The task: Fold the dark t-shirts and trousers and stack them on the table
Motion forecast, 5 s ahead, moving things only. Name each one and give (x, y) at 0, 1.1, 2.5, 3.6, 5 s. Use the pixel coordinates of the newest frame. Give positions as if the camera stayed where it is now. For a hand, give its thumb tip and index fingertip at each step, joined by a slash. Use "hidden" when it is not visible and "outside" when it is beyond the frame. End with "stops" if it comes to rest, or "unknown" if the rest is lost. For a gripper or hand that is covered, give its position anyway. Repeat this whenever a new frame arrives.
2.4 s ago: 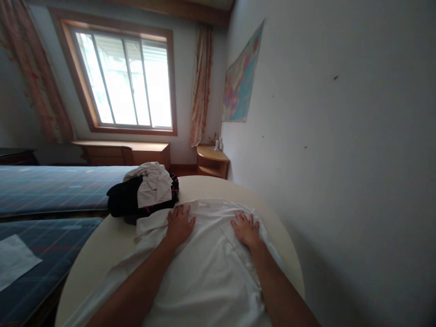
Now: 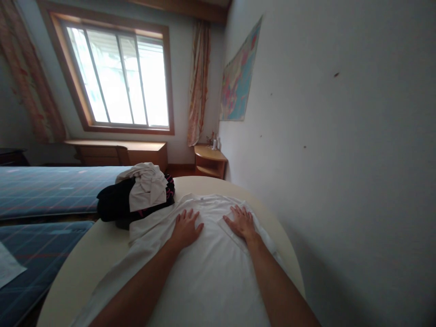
white t-shirt: (208, 263) (206, 265) (205, 262) (207, 269) (198, 270)
left hand: (201, 222)/(198, 211) (201, 223)/(201, 212) (218, 240)/(221, 224) (217, 241)/(223, 225) (215, 232)/(226, 223)
right hand: (225, 216)/(232, 207) (217, 231)/(218, 228) (228, 212)/(236, 204) unknown

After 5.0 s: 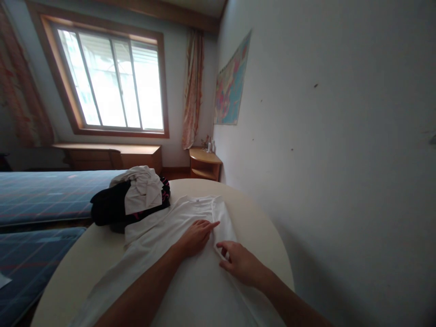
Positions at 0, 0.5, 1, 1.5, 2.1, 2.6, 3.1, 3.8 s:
left hand: (210, 233)/(220, 224) (212, 229)/(219, 230) (206, 221)/(211, 223) (204, 224)/(210, 221) (205, 224)/(211, 218) (205, 227)/(210, 220) (207, 228)/(211, 220) (196, 227)/(188, 217)
right hand: (222, 261)/(217, 247) (215, 252)/(212, 246) (207, 260)/(201, 248) (203, 258)/(206, 233) (214, 266)/(206, 258) (227, 244)/(230, 242) (230, 240)/(229, 238) (208, 242)/(211, 226)

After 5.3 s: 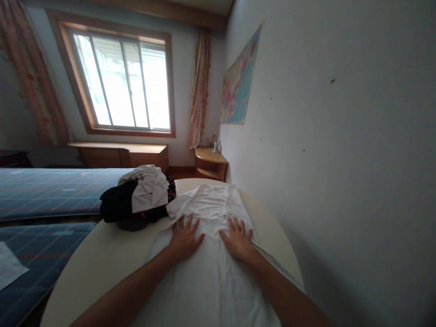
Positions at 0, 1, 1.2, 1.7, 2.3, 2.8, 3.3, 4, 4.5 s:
white t-shirt: (208, 245) (212, 235) (212, 239) (207, 247) (206, 245) (206, 244) (206, 244) (205, 246) (203, 248)
left hand: (203, 234)/(198, 220) (206, 237)/(206, 223) (218, 261)/(219, 241) (219, 272)/(221, 244) (230, 305)/(242, 297) outside outside outside outside
right hand: (221, 230)/(229, 219) (247, 222)/(248, 220) (260, 236)/(260, 232) (247, 269)/(238, 237) (257, 261)/(254, 257) (262, 264)/(273, 278) (263, 265)/(264, 264) (243, 253)/(240, 243) (224, 242)/(227, 244)

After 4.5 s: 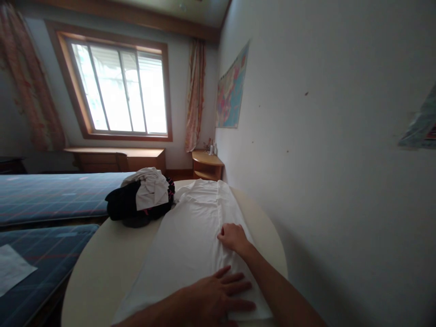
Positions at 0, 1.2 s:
white t-shirt: (201, 238) (209, 247)
left hand: outside/(259, 310) (232, 295)/(237, 270)
right hand: (219, 233)/(223, 235) (228, 236)/(232, 227)

